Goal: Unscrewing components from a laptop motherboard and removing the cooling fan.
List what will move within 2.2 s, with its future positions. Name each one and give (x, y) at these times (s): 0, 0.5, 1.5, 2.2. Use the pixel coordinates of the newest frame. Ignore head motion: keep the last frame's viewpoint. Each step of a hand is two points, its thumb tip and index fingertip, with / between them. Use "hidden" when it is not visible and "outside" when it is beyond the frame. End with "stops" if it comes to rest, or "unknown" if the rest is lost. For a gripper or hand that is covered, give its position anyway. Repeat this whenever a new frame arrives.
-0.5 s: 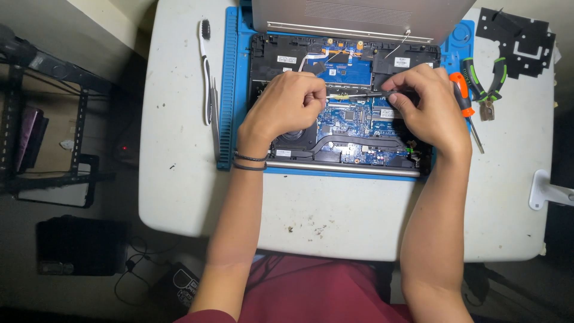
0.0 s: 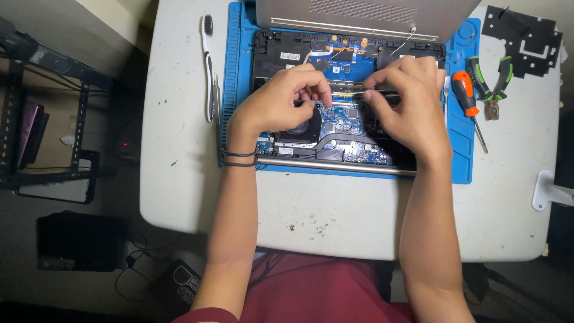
black laptop cooling fan: (300, 127) (305, 118) (334, 105) (353, 102)
left hand: (308, 104)/(327, 108) (314, 93)/(327, 86) (324, 93)/(325, 86) (347, 103)/(349, 76)
right hand: (367, 91)/(367, 87) (328, 118)/(333, 119) (354, 110)/(362, 103) (367, 87)/(370, 79)

